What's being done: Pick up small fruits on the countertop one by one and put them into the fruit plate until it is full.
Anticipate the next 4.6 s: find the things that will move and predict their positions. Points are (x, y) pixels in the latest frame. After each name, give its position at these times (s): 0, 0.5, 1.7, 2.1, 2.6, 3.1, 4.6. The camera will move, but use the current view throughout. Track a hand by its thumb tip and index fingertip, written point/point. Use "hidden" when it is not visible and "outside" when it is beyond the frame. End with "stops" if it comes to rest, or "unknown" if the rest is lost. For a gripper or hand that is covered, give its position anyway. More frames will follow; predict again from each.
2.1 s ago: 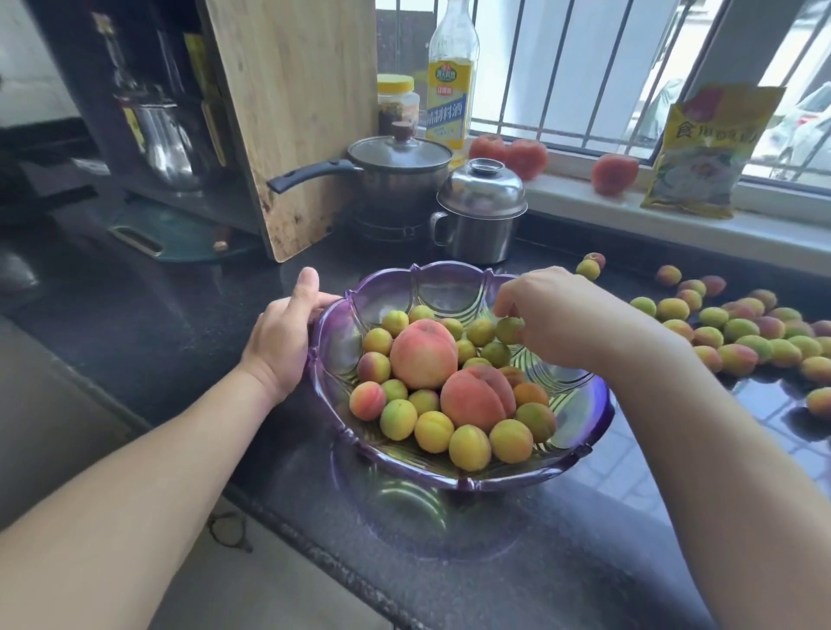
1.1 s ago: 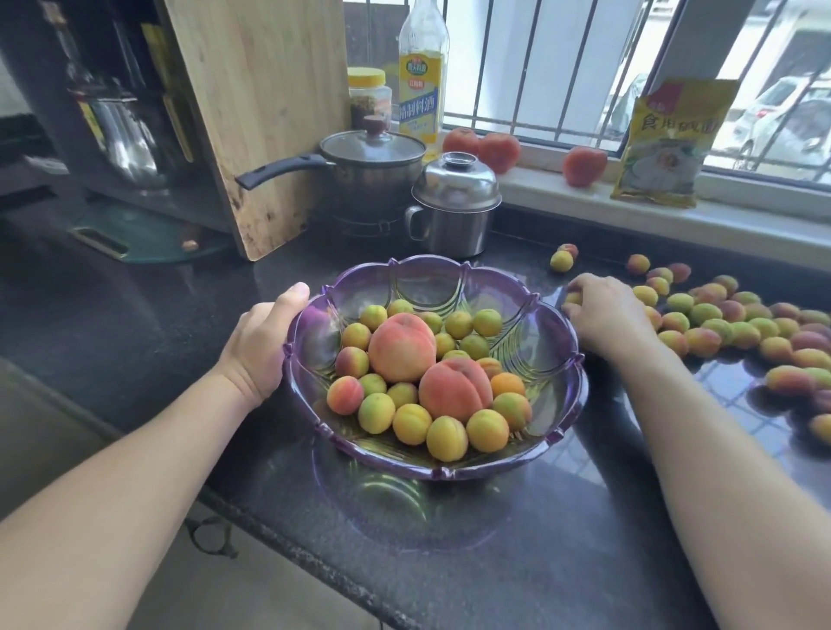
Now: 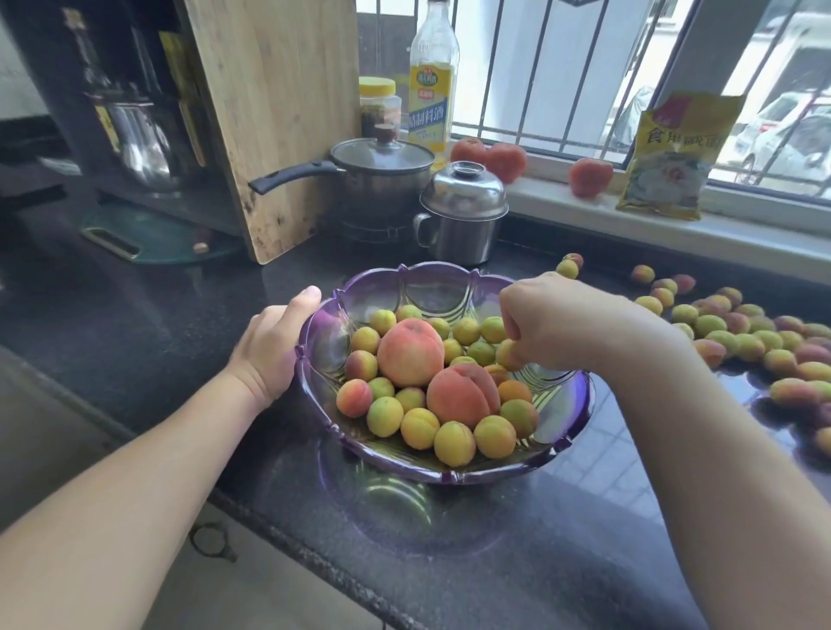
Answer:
red and yellow apricot: (567, 269) (567, 269) (550, 266) (533, 234) (463, 290) (451, 308) (453, 308)
blushed yellow-green apricot: (574, 261) (574, 261) (574, 261) (574, 261) (574, 261) (574, 261) (564, 247)
right hand: (515, 350)/(529, 337) (618, 254)/(601, 250) (549, 270)/(555, 256) (524, 245)/(514, 224) (451, 306)/(448, 281) (447, 305)/(438, 308) (552, 254)/(550, 241)

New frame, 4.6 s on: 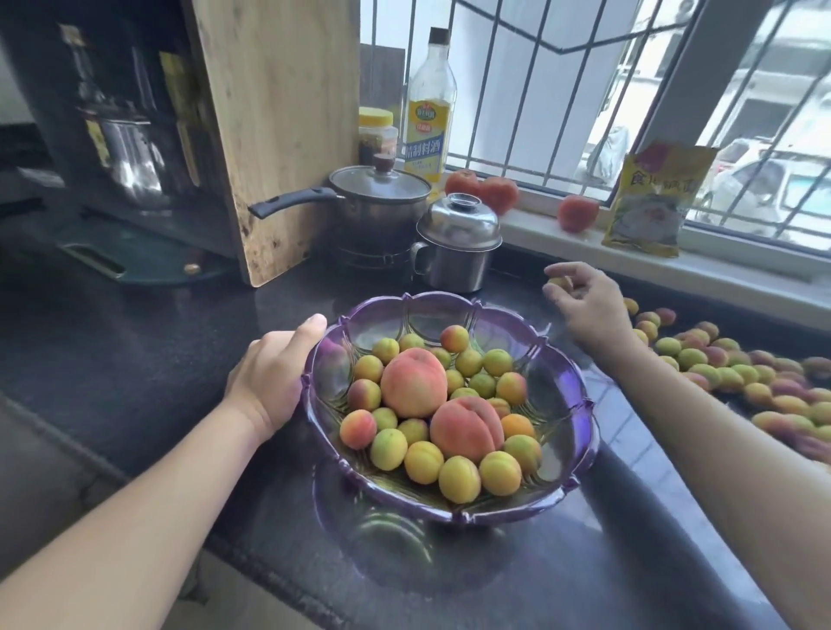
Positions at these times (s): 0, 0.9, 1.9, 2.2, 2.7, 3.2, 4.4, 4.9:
blushed yellow-green apricot: (560, 282) (434, 325) (458, 346) stops
yellow-green apricot: (607, 339) (607, 339) hidden hidden (584, 287) (479, 331) (564, 383) (564, 383)
olive-yellow apricot: hidden hidden hidden hidden hidden (645, 367) (668, 396) (718, 402)
left hand: (317, 312)/(319, 377) (313, 312)/(334, 358) (313, 311)/(322, 372) (313, 310)/(326, 370) (314, 310)/(332, 364) (313, 309)/(330, 370) (420, 421)/(454, 398) (410, 395)/(445, 391)
right hand: (547, 286)/(544, 274) (426, 325)/(423, 322) (589, 347)/(593, 337) (597, 349)/(603, 340) (575, 294)/(571, 272) (478, 327)/(477, 328) (665, 404)/(664, 381) (726, 389)/(729, 366)

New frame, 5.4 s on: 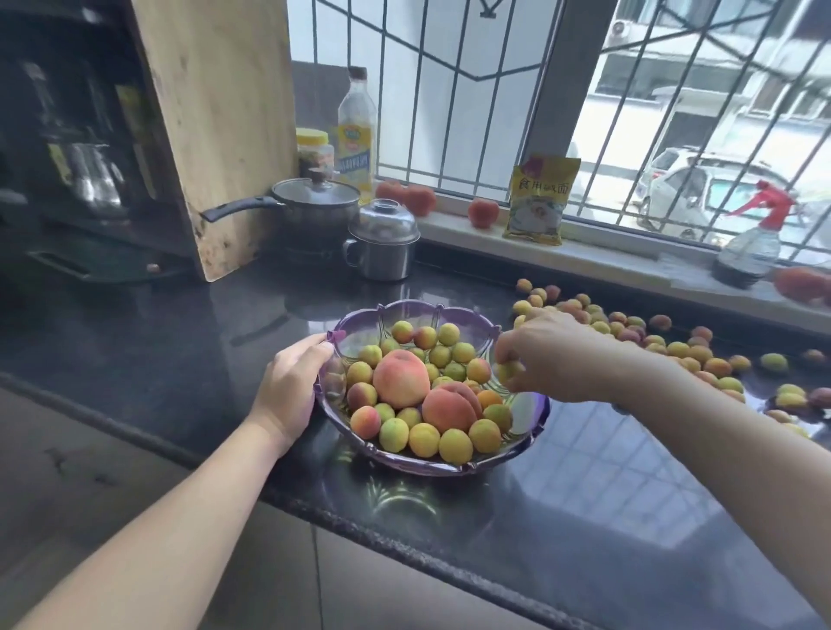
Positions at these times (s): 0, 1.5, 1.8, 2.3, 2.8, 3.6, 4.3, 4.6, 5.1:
purple fruit bowl: (431, 388) (431, 388) (431, 388) (431, 388) (431, 388) (420, 384) (496, 414) (503, 418) (503, 418)
yellow apricot: hidden (554, 339) (568, 339) (499, 337) (483, 345) (523, 352) stops
golden apricot: hidden hidden hidden hidden hidden hidden hidden (631, 377) (576, 385)
left hand: (323, 338)/(350, 349) (325, 341)/(350, 346) (325, 341)/(351, 347) (324, 338)/(351, 345) (323, 339)/(350, 352) (327, 339)/(362, 342) (379, 384)/(375, 419) (362, 365)/(355, 343) (359, 358)/(355, 347)
right hand: (509, 374)/(506, 369) (551, 340)/(560, 333) (563, 341)/(570, 325) (495, 345)/(494, 322) (480, 349)/(474, 335) (592, 413)/(581, 403) (638, 394)/(631, 384) (633, 382)/(640, 367) (567, 398)/(555, 376)

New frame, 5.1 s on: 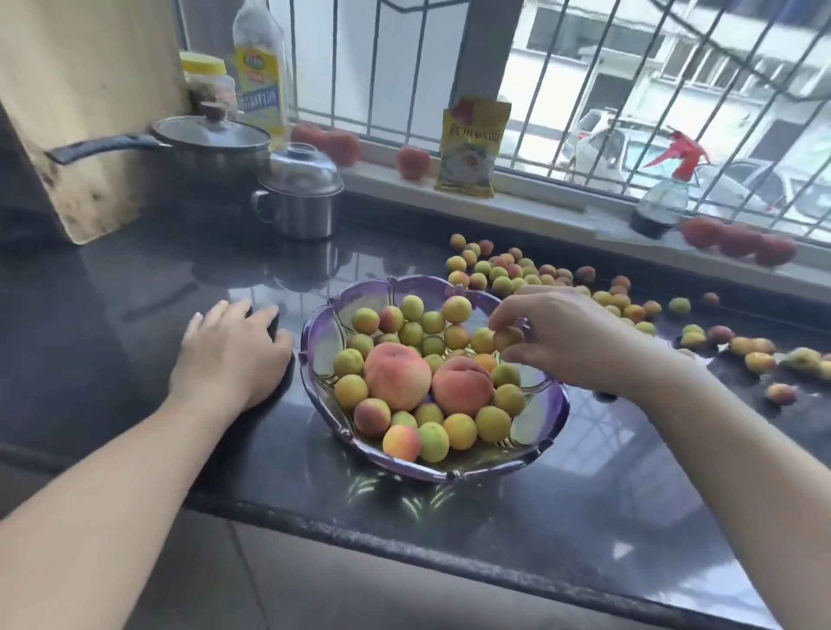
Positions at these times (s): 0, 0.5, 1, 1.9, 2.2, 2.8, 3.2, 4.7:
large yellow apricot: hidden hidden hidden hidden hidden (476, 257) (517, 275) (494, 439)
left hand: (276, 325)/(272, 313) (270, 325)/(270, 330) (270, 326)/(270, 332) (271, 324)/(271, 323) (272, 321)/(267, 325) stops
right hand: (500, 352)/(488, 331) (505, 348)/(502, 341) (502, 353)/(491, 345) (524, 336)/(528, 341) (502, 280)/(486, 270) (470, 264)/(462, 247) (512, 281)/(500, 256) (472, 449)/(503, 432)

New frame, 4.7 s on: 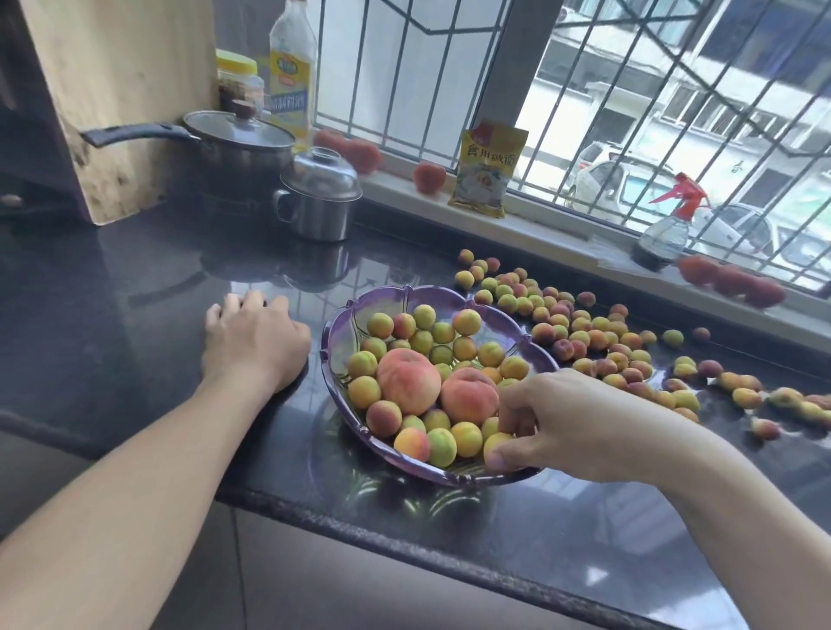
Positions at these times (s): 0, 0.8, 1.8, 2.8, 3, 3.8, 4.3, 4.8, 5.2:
large blushed yellow apricot: hidden hidden hidden hidden hidden hidden (513, 269) (504, 332) (531, 432)
right hand: (481, 457)/(510, 442) (545, 313)/(534, 313) (512, 262)/(512, 251) (493, 336)/(492, 333) (481, 335)/(493, 330) (496, 301)/(479, 288) (502, 279)/(500, 259) (500, 341)/(494, 318) (520, 435)/(523, 416)

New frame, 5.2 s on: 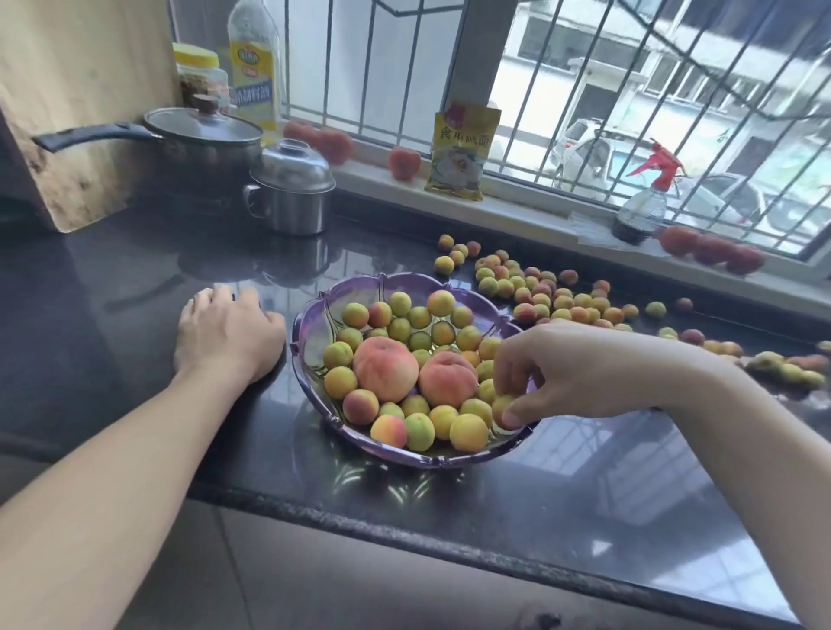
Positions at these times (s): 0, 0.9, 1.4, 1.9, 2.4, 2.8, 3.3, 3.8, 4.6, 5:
red-orange apricot: (525, 313) (524, 312) (512, 275) (433, 405) (438, 441) stops
yellow and red apricot: (444, 265) (444, 265) (444, 265) (444, 265) (444, 265) (444, 265) (444, 265) (447, 255) (376, 344) (334, 384)
right hand: (495, 414)/(497, 396) (535, 318)/(529, 305) (504, 281)/(507, 267) (433, 410)/(408, 399) (433, 437)/(424, 427) (449, 354)/(439, 357) (458, 272)/(442, 254) (434, 258)/(432, 254) (373, 368)/(354, 335) (330, 403)/(317, 374)

